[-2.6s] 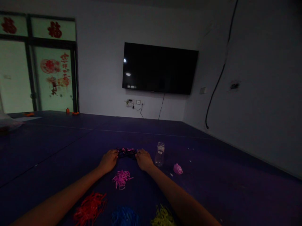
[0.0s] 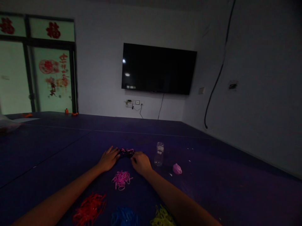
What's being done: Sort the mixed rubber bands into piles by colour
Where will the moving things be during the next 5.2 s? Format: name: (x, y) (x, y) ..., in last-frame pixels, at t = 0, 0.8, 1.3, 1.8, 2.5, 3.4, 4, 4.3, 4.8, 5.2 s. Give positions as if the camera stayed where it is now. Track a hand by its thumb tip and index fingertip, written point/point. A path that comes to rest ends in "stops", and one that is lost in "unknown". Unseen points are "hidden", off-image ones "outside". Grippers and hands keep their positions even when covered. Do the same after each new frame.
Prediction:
left hand: (119, 155)/(121, 151) (118, 152)/(121, 152) (117, 153)/(119, 150) (117, 157)/(121, 155) (118, 157)/(122, 154) (121, 161)/(126, 162) (124, 162)/(126, 165) (125, 162)/(125, 164) (124, 162)/(125, 163) (123, 159)/(124, 160)
right hand: (132, 159)/(132, 160) (132, 159)/(130, 161) (132, 159)/(131, 161) (132, 160)/(130, 161) (132, 159)/(130, 161) (129, 161)/(123, 155) (128, 162)/(127, 163) (128, 164)/(127, 163) (127, 162)/(127, 163) (129, 161)/(128, 162)

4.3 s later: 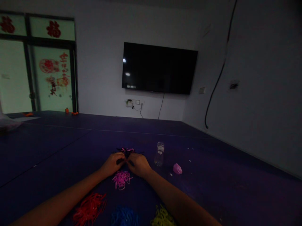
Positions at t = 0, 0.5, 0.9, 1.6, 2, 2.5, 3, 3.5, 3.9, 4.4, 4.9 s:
pink rubber band: hidden (126, 161) (126, 160) (126, 160) (126, 160) (126, 160) (124, 171) hidden hidden hidden hidden
black rubber band: (120, 161) (120, 160) (119, 159) (120, 160) (119, 160) (114, 155) hidden hidden hidden hidden hidden
left hand: (125, 162)/(126, 164) (125, 162)/(125, 162) (123, 159)/(125, 160) (124, 161)/(130, 154) (123, 160)/(127, 160) (117, 153)/(121, 152) (114, 153)/(118, 150) (121, 158)/(125, 152) (122, 158)/(125, 153) (123, 158)/(125, 155) (122, 157)/(125, 152)
right hand: (128, 163)/(127, 163) (127, 162)/(128, 162) (129, 160)/(128, 161) (128, 160)/(126, 161) (128, 160)/(127, 161) (128, 161)/(127, 162) (122, 172)/(125, 173) (124, 161)/(125, 172) (122, 166)/(127, 166) (135, 155)/(131, 155) (132, 158)/(130, 155)

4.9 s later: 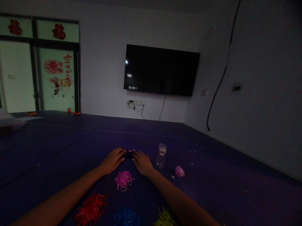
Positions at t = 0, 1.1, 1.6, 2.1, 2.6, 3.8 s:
left hand: (124, 158)/(127, 153) (122, 159)/(126, 154) (122, 159)/(124, 158) (121, 158)/(122, 158) (119, 156)/(119, 152) (121, 157)/(125, 154)

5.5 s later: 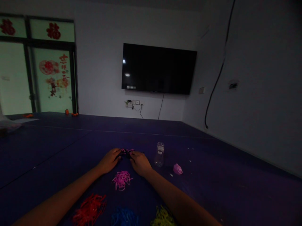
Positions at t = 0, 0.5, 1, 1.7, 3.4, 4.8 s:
left hand: (121, 157)/(124, 152) (120, 159)/(127, 155) (119, 157)/(124, 152) (122, 159)/(126, 154) (120, 158)/(123, 158) (125, 172)/(125, 176)
right hand: (131, 160)/(128, 157) (131, 160)/(129, 159) (131, 160)/(128, 158) (131, 161)/(128, 158) (128, 160)/(128, 165) (140, 159)/(136, 157)

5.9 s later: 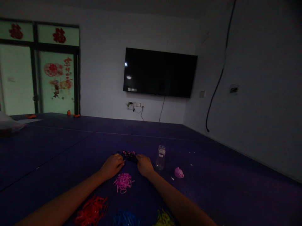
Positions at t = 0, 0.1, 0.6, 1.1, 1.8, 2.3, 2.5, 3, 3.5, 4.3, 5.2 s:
left hand: (124, 164)/(124, 168) (123, 164)/(124, 168) (127, 174)/(126, 174) (123, 158)/(124, 160) (123, 163)/(128, 157) (122, 162)/(124, 157) (123, 162)/(126, 156) (123, 162)/(126, 157) (124, 162)/(126, 159) (122, 160)/(124, 158) (124, 158)/(127, 154)
right hand: (139, 163)/(134, 160) (139, 163)/(134, 160) (139, 162)/(134, 159) (139, 162)/(133, 158) (136, 163)/(130, 156) (134, 164)/(129, 160) (134, 164)/(129, 161) (134, 164)/(128, 162) (128, 171)/(124, 177) (132, 166)/(129, 166) (133, 164)/(129, 163)

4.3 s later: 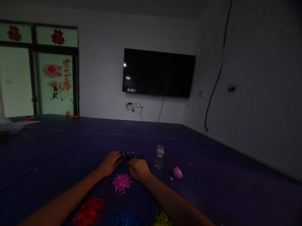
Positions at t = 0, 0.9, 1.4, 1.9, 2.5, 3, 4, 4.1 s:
left hand: (121, 160)/(123, 159) (123, 158)/(126, 155) (123, 161)/(126, 156) (123, 159)/(126, 155) (126, 159)/(128, 160) (128, 163)/(127, 165) (127, 159)/(128, 156) (128, 161)/(129, 155)
right hand: (131, 166)/(128, 166) (132, 164)/(128, 164) (131, 165)/(128, 165) (132, 164)/(128, 164) (130, 161)/(125, 153) (128, 165)/(124, 164) (130, 161)/(129, 163) (130, 161)/(128, 163)

